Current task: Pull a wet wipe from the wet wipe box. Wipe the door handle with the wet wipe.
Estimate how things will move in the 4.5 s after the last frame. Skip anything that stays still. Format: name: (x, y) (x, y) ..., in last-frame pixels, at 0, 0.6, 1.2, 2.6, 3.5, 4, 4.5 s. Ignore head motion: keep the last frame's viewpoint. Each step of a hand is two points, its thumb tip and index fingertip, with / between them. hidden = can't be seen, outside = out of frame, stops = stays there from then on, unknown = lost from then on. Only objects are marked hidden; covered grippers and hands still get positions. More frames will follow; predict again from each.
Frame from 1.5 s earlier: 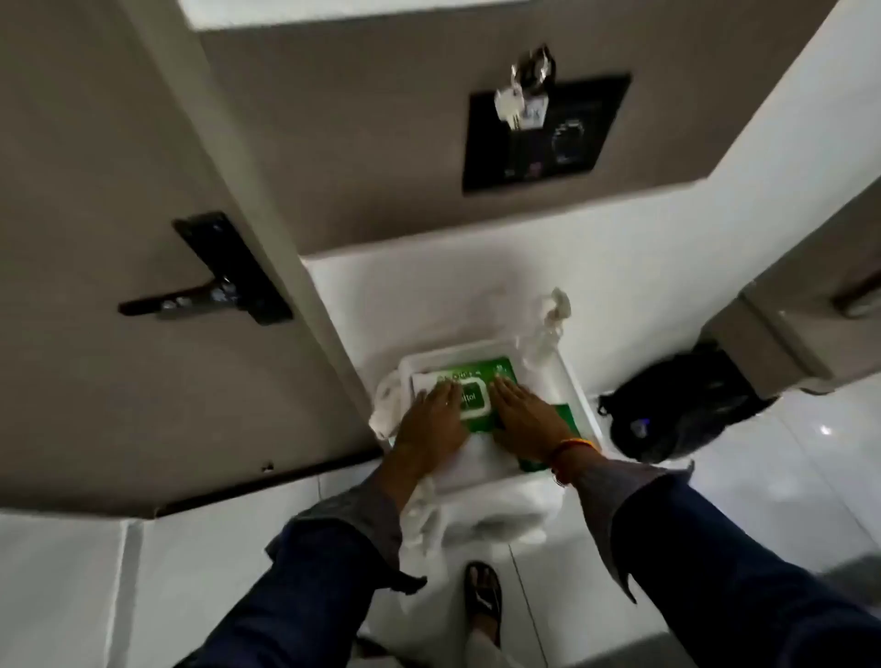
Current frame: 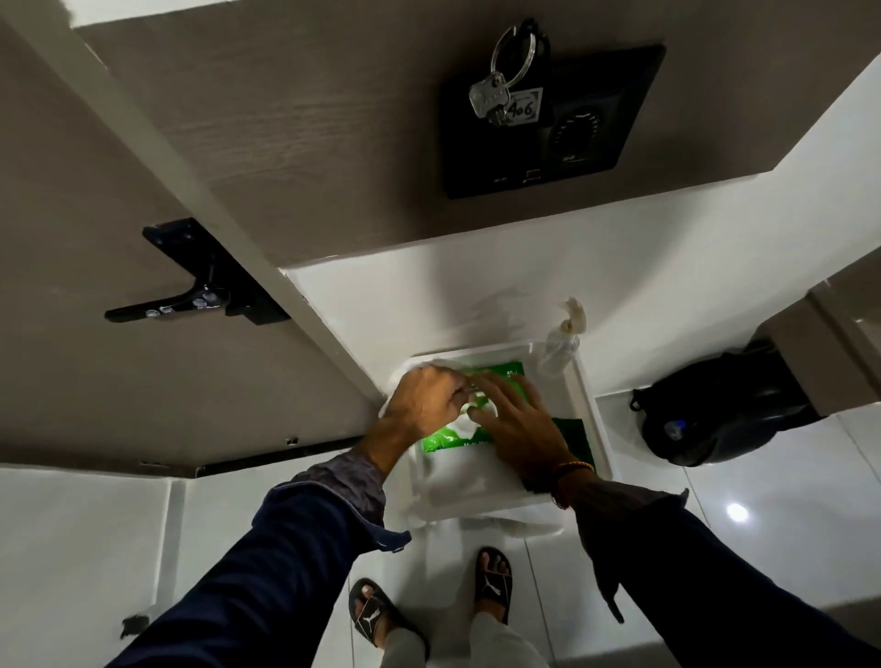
white wet wipe: hidden hidden (229, 391) (172, 379) (165, 342) (142, 308) (112, 325)
left hand: (470, 389)/(462, 391) (426, 398)/(430, 400) (224, 379)/(211, 361) (137, 357)/(149, 358) (69, 323)/(98, 324) (148, 342)/(135, 313) (178, 301)/(127, 306)
right hand: (500, 427)/(476, 416) (481, 409)/(474, 402) (227, 387)/(235, 414) (187, 335)/(182, 356) (202, 300)/(218, 295) (190, 272)/(208, 267) (143, 239)/(83, 153)

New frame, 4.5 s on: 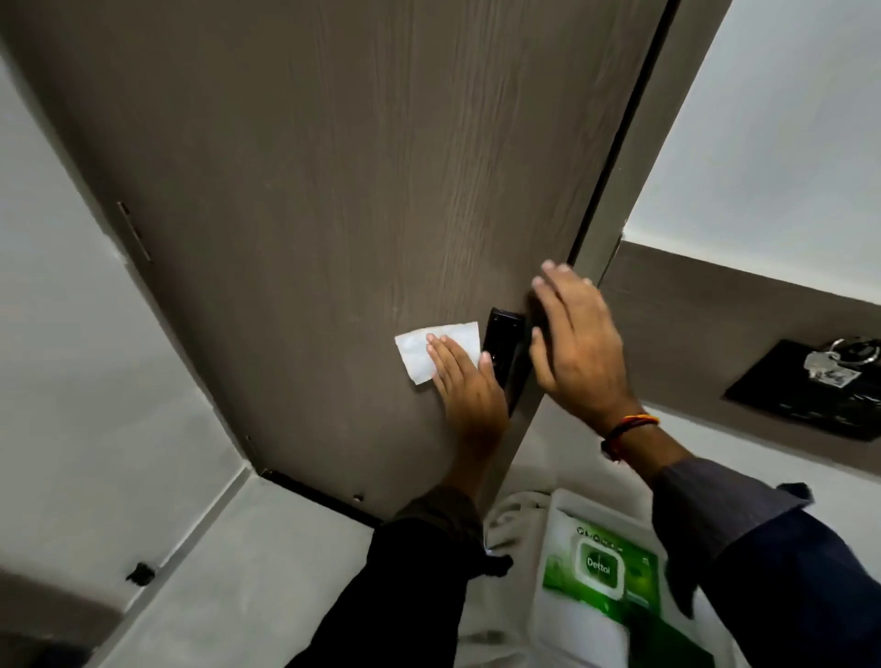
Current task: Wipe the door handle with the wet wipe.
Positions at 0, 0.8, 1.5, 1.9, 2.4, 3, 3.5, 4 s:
white wet wipe: (436, 351) (466, 352) (497, 365) (440, 339) (437, 351) (477, 361) (444, 355) (456, 361)
left hand: (486, 359)/(448, 345) (499, 349)/(452, 349) (537, 366)/(491, 364) (466, 349)/(430, 343) (477, 367)/(458, 339) (517, 396)/(498, 349) (479, 409)/(469, 350) (463, 397)/(479, 351)
right hand: (539, 326)/(550, 276) (574, 310)/(594, 253) (575, 312)/(593, 256) (579, 318)/(593, 261) (577, 316)/(592, 262) (579, 315)/(594, 261) (565, 340)/(577, 291) (484, 382)/(476, 384)

